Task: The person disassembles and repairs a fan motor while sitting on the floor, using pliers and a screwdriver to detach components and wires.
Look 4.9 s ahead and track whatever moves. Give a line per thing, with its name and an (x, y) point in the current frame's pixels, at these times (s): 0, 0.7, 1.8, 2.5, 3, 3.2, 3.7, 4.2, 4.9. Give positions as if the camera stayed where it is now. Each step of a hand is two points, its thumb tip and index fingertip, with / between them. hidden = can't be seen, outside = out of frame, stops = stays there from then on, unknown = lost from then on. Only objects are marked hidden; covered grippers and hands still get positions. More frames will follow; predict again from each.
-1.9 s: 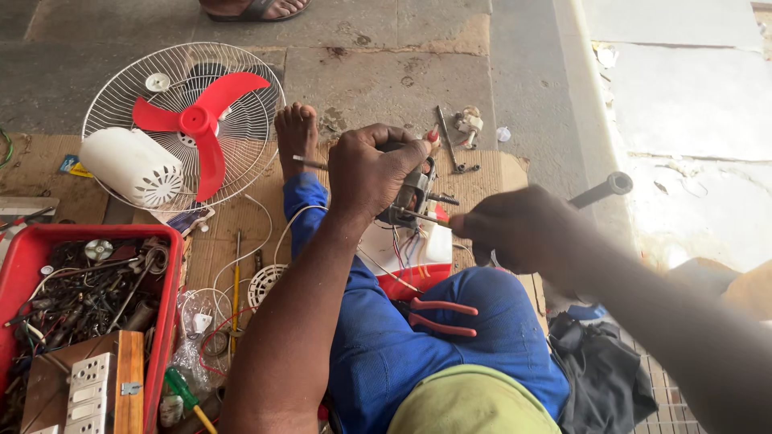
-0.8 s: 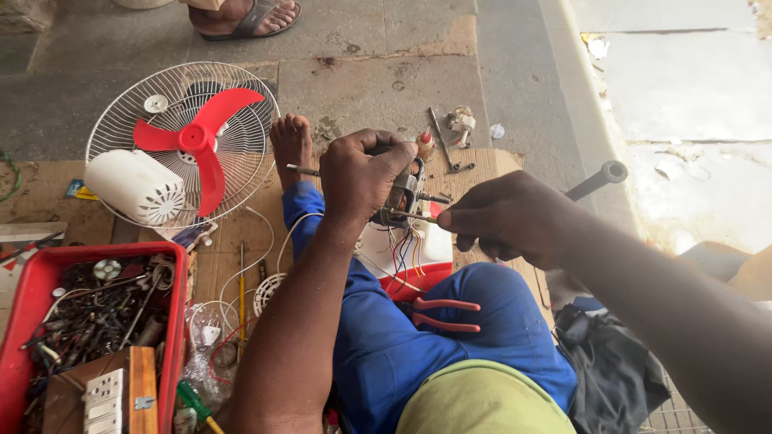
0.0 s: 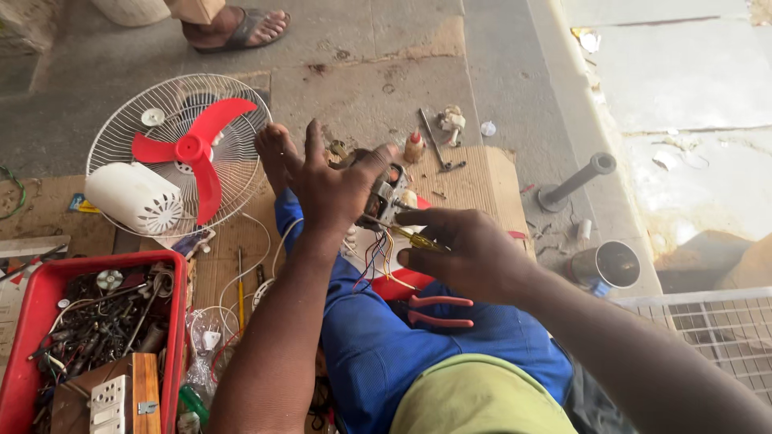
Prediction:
yellow-handled screwdriver: (416, 239) (386, 223) (397, 223) (398, 211) (397, 213) (396, 213) (377, 223) (390, 221) (389, 218)
left hand: (390, 144)/(359, 142) (383, 145)/(377, 146) (388, 137)/(375, 140) (391, 133)/(377, 138) (392, 132)/(377, 136) (393, 128)/(375, 135) (384, 144)/(360, 132) (385, 144)/(365, 136) (384, 131)/(386, 135)
right hand: (407, 247)/(398, 226) (406, 250)/(385, 223) (413, 247)/(393, 215) (411, 226)/(410, 218) (414, 235)/(396, 219) (424, 240)/(406, 222) (409, 261)/(393, 230) (406, 249)/(398, 230) (427, 254)/(403, 222)

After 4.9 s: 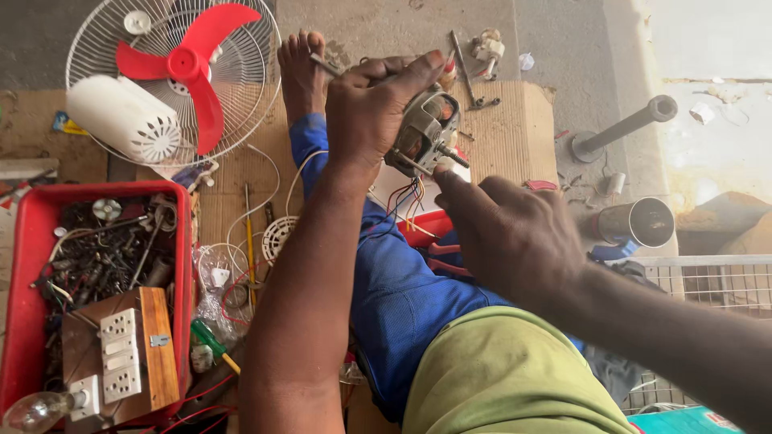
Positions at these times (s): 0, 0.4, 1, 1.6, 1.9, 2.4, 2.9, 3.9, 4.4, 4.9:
yellow-handled screwdriver: (427, 171) (460, 189) (450, 185) (468, 181) (443, 167) (449, 161) (461, 155) stops
left hand: (433, 65)/(431, 71) (434, 53)/(433, 65) (428, 67)/(421, 74) (431, 55)/(422, 65) (433, 57)/(423, 70) (423, 54)/(415, 66) (422, 47)/(413, 64) (415, 42)/(413, 61) (418, 41)/(417, 62) (415, 52)/(410, 72)
right hand: (467, 216)/(443, 177) (468, 216)/(447, 172) (449, 218)/(440, 178) (449, 205)/(447, 170) (462, 177)/(461, 193) (466, 177)/(465, 178) (478, 165)/(470, 162) (476, 160)/(478, 166) (481, 153)/(486, 180) (484, 164)/(489, 181)

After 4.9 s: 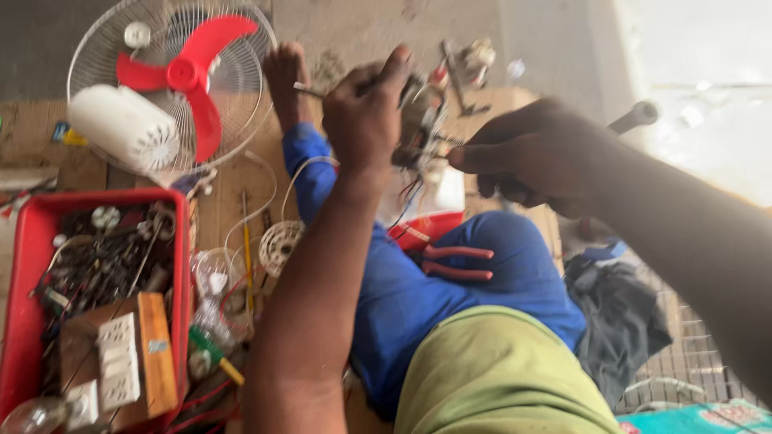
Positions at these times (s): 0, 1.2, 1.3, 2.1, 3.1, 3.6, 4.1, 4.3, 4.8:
metal fan motor: (417, 123) (404, 132) (405, 136) (403, 131) (415, 121) (417, 123) (409, 123) (418, 120) (411, 126)
yellow-handled screwdriver: (444, 158) (424, 174) (426, 177) (425, 178) (432, 157) (432, 166) (433, 156) (443, 154) (434, 162)
left hand: (402, 61)/(398, 79) (388, 61)/(388, 81) (390, 60)/(389, 83) (396, 57)/(397, 73) (405, 53)/(398, 71) (410, 58)/(413, 70) (398, 55)/(398, 76) (401, 54)/(400, 69) (395, 56)/(396, 75)
right hand: (470, 166)/(476, 181) (436, 175)/(443, 200) (437, 163)/(432, 190) (434, 179)/(425, 181) (455, 158)/(454, 184) (461, 183)/(458, 179) (450, 184)/(434, 159) (448, 172)/(442, 183) (452, 177)/(450, 172)

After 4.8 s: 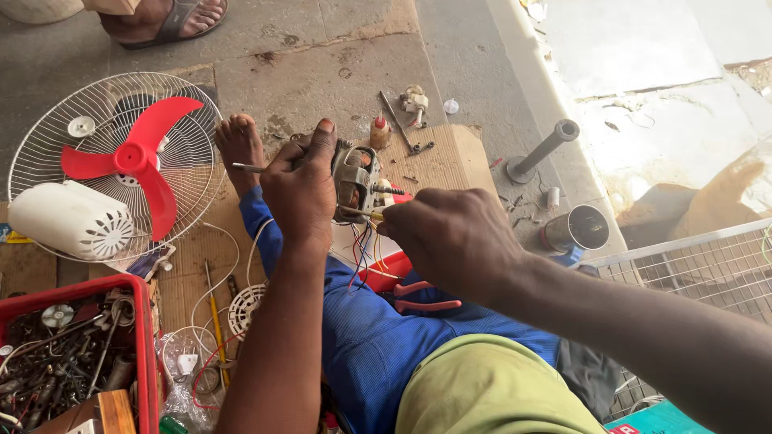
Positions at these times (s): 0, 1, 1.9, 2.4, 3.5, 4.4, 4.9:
metal fan motor: (353, 183) (353, 185) (343, 183) (342, 170) (352, 188) (363, 182) (364, 180)
yellow-handled screwdriver: (375, 216) (385, 214) (376, 212) hidden (377, 216) (357, 220) (367, 224)
left hand: (327, 125)/(332, 140) (329, 124)/(333, 141) (316, 125)/(316, 138) (328, 119)/(328, 124) (330, 130)/(338, 140) (350, 125)/(347, 135) (349, 127)/(341, 140)
right hand: (394, 227)/(391, 222) (390, 221)/(394, 221) (398, 221)/(391, 215) (382, 206)/(370, 196) (393, 225)/(387, 216) (387, 252)/(369, 230) (384, 238)/(372, 225)

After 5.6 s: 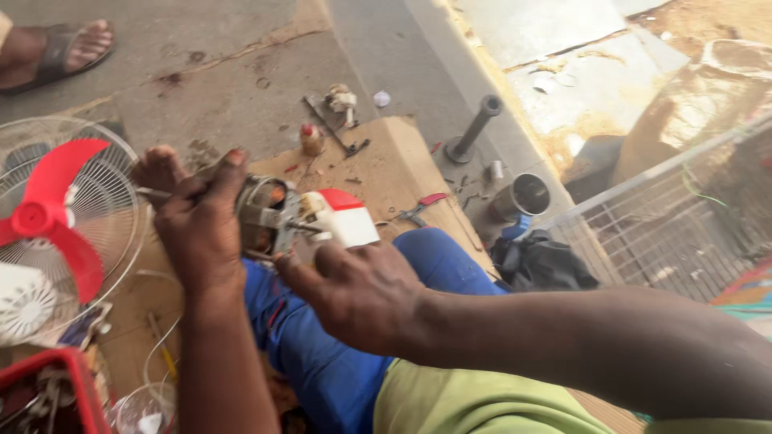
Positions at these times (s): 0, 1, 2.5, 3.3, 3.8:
metal fan motor: (263, 217) (305, 203) (266, 192) (268, 220) (251, 255)
yellow-handled screwdriver: (273, 258) hidden (364, 188) (341, 229) (321, 212)
small flat spanner: hidden hidden (238, 117) (252, 144) (235, 189)
left hand: (239, 155)/(222, 152) (264, 147)/(234, 152) (242, 190)/(238, 183) (241, 206)/(248, 191) (212, 240)/(228, 221)
right hand: (320, 287)/(285, 262) (319, 245)/(317, 252) (345, 188)/(345, 188) (330, 247)/(318, 236) (309, 228)/(303, 217)

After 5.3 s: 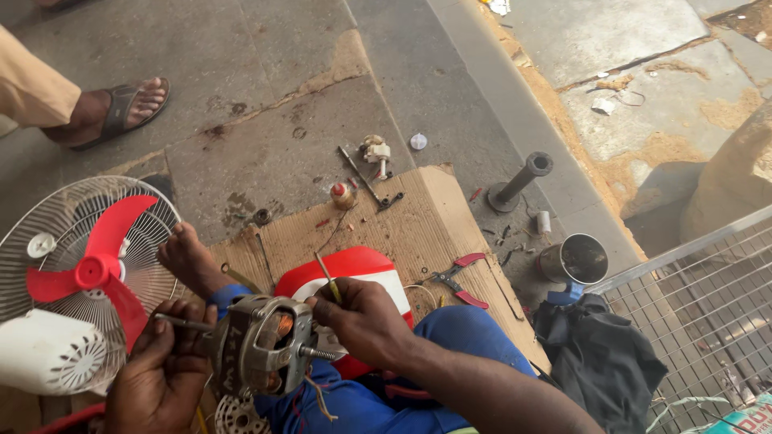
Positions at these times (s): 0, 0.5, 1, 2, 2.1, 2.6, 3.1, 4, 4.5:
metal fan motor: (265, 345) (266, 347) (248, 334) (262, 321) (272, 313) (271, 314) (266, 308) (274, 309) (271, 316)
yellow-handled screwdriver: (332, 286) (340, 294) (334, 322) (333, 316) (342, 313) (343, 301) (352, 309) (337, 299) (325, 301)
left hand: (164, 322)/(172, 305) (194, 299)/(170, 276) (275, 275)/(249, 277) (270, 272)/(244, 264) (270, 263)/(243, 262) (276, 254)/(255, 249) (280, 250)/(247, 243) (281, 252)/(245, 246) (281, 260)/(261, 262)
right hand: (309, 301)/(312, 312) (315, 303)/(324, 329) (341, 344)/(342, 310) (347, 328)/(348, 318) (347, 321)/(347, 318) (343, 297)/(349, 303) (331, 307)/(342, 292) (339, 296)/(358, 301) (327, 306)/(351, 297)

